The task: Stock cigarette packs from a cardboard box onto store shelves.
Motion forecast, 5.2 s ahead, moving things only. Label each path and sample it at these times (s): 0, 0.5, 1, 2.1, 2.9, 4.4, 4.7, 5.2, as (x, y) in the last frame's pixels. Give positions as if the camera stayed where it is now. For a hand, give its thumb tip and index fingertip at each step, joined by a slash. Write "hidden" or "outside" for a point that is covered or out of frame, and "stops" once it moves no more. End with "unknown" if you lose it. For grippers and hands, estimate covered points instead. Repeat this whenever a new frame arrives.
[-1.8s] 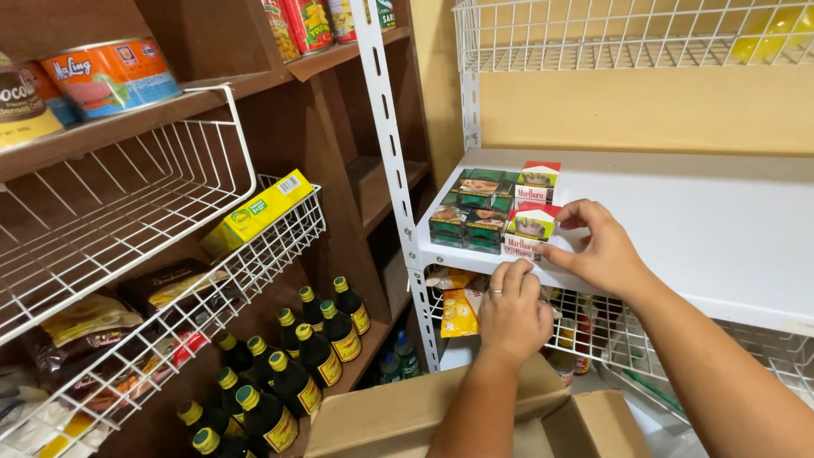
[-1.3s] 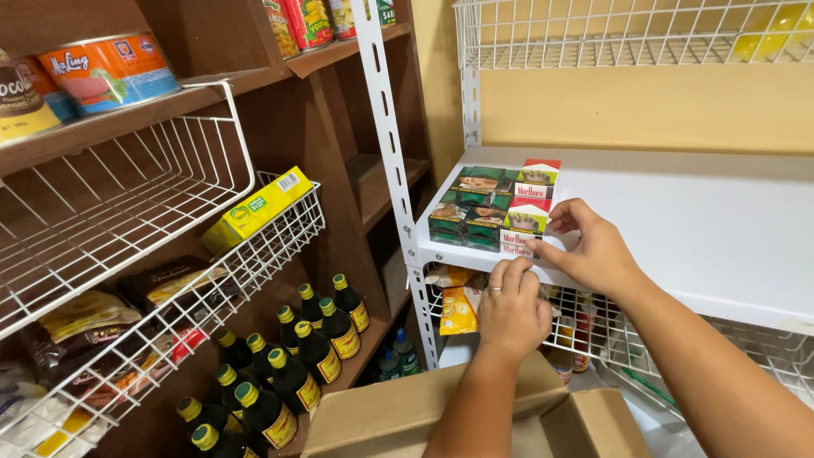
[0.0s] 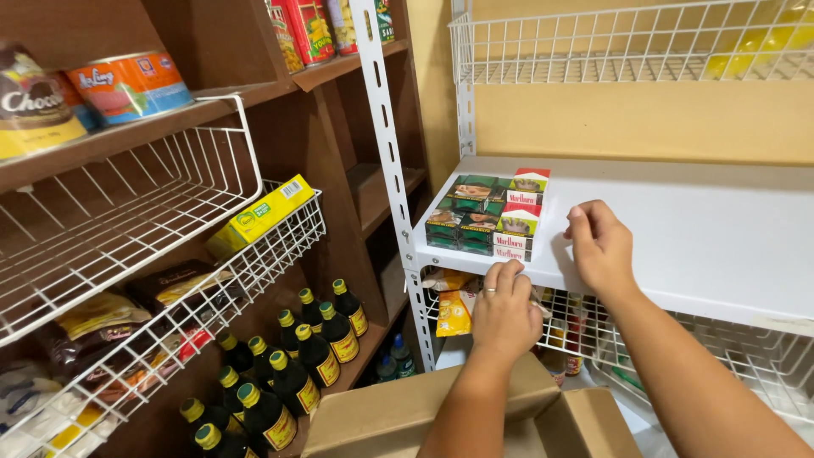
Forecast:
left hand: (531, 306)/(526, 287) (498, 389)/(506, 373) outside outside outside outside outside outside
right hand: (576, 212)/(571, 221) (538, 311)/(540, 305) outside outside outside outside outside outside

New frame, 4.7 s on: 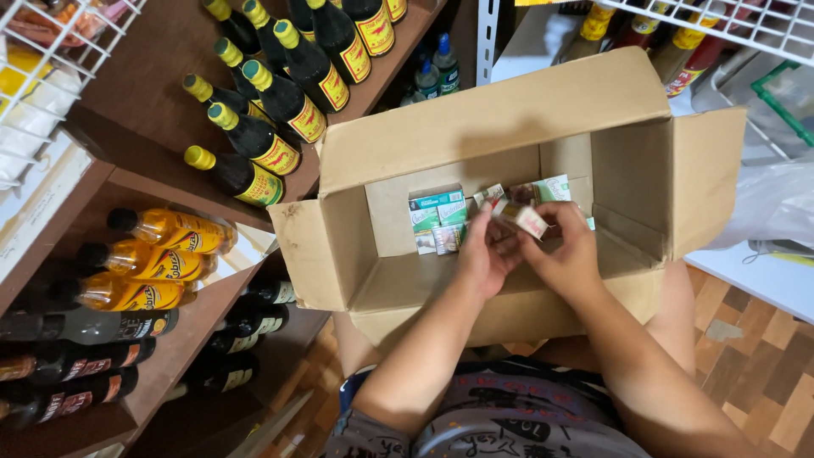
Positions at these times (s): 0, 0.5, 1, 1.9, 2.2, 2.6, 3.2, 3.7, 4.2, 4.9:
red Marlboro pack with dark picture: (520, 219) (515, 224) (561, 170) outside outside outside outside outside outside outside
left hand: (487, 213)/(487, 211) (487, 203)/(520, 207) (529, 137)/(567, 143) outside outside outside outside outside outside outside
right hand: (523, 232)/(539, 211) (520, 236)/(533, 211) (566, 217)/(596, 185) outside outside outside outside outside outside outside

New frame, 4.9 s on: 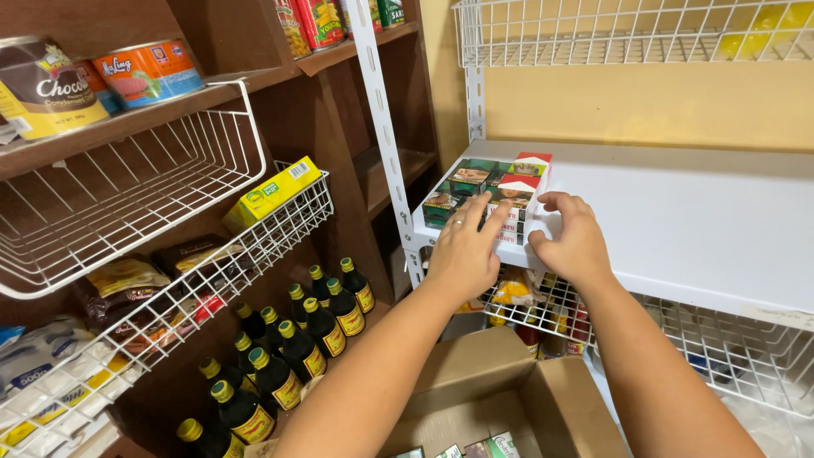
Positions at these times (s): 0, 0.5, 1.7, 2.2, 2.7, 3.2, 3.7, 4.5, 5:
open cardboard box: (458, 420) (458, 420) (458, 420) (458, 420) outside outside outside outside outside
left hand: (489, 253)/(508, 201) (491, 255)/(508, 203) (476, 301)/(496, 244) outside/(481, 422) outside outside outside outside outside
right hand: (537, 234)/(545, 201) (536, 237)/(539, 202) (539, 238)/(554, 194) (513, 425)/(515, 390) outside outside outside outside outside

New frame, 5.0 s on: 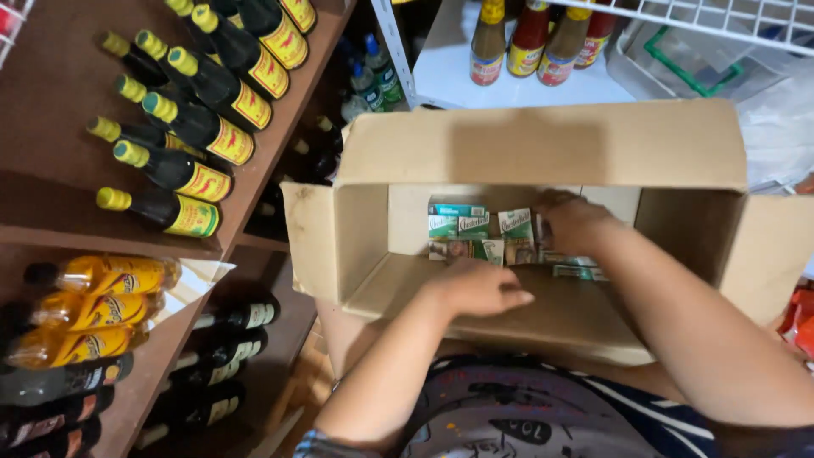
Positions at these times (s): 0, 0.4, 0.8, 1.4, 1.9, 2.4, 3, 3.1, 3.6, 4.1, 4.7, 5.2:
teal Chesterfield pack: (458, 211) (474, 199) (488, 207) (550, 195) (581, 205) (560, 184) (554, 178) (563, 161) (558, 176) (638, 86) outside outside
left hand: (528, 302)/(516, 290) (462, 230)/(471, 182) (462, 234)/(475, 193) (567, 211)/(560, 150) (589, 222)/(593, 190) (561, 173)/(530, 121) (543, 163)/(537, 154) (547, 169)/(532, 132) (525, 150)/(536, 159) (554, 87)/(555, 49) outside outside
right hand: (545, 250)/(539, 217) (555, 253)/(536, 223) (532, 247)/(522, 212) (566, 220)/(569, 194) (583, 228)/(582, 193) (579, 224)/(585, 169) (572, 231)/(574, 162) (570, 220)/(587, 158) (564, 195)/(579, 164) (639, 139)/(658, 102) outside outside

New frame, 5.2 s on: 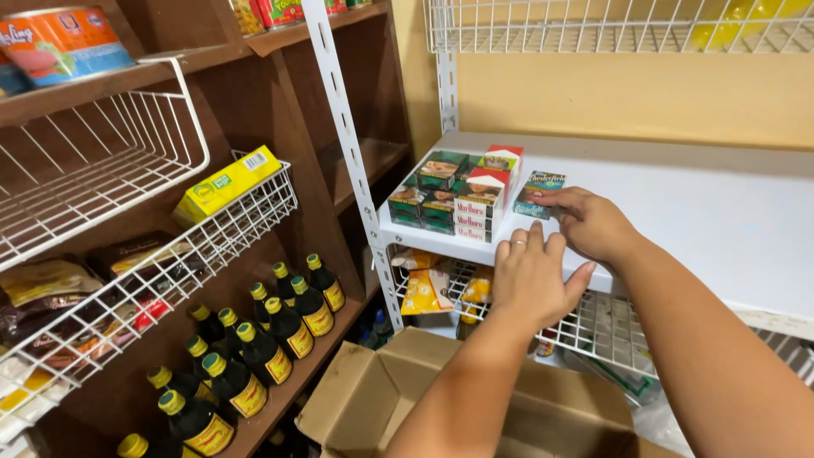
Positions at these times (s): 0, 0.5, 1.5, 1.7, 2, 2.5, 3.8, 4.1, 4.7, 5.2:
green and white Chesterfield pack: (433, 454) (433, 454) (433, 454) (433, 454) (433, 454) (433, 454) (433, 454) (433, 454) (433, 454) outside
left hand: (593, 269)/(556, 240) (577, 261)/(549, 239) (581, 261)/(553, 241) (582, 261)/(554, 241) (581, 260)/(554, 240) (582, 259)/(555, 238) outside outside outside outside
right hand: (568, 222)/(536, 202) (572, 221)/(548, 191) (577, 221)/(546, 195) (578, 221)/(545, 194) (574, 222)/(553, 185) (581, 216)/(566, 182) outside outside outside outside

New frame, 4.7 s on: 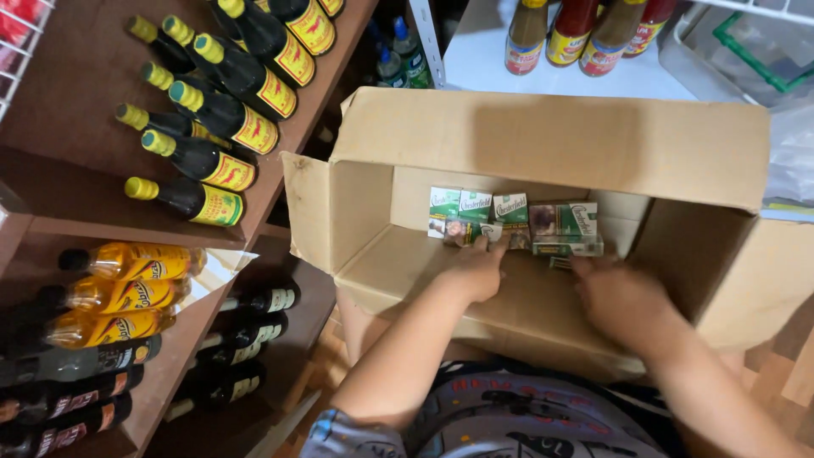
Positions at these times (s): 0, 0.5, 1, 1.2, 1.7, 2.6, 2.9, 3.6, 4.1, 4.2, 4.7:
green and white Chesterfield pack: (474, 234) (476, 236) (554, 231) (566, 220) (565, 204) (575, 182) (571, 185) (574, 192) (570, 193) (573, 190) (613, 199)
left hand: (495, 269)/(502, 237) (467, 244)/(479, 218) (545, 238)/(554, 211) (562, 230)/(568, 201) (559, 188)/(541, 150) (531, 153)/(573, 167) (532, 161)/(570, 176) (532, 167)/(563, 188) (530, 181)/(563, 198) (532, 182)/(569, 198) (567, 192)/(596, 198)
right hand: (583, 286)/(583, 268) (568, 301)/(564, 275) (580, 252)/(594, 207) (599, 233)/(606, 196) (603, 219)/(595, 188) (601, 215)/(607, 177) (604, 210)/(605, 174) (597, 210)/(597, 169) (592, 216)/(599, 171) (595, 215)/(606, 167) (640, 219)/(652, 182)

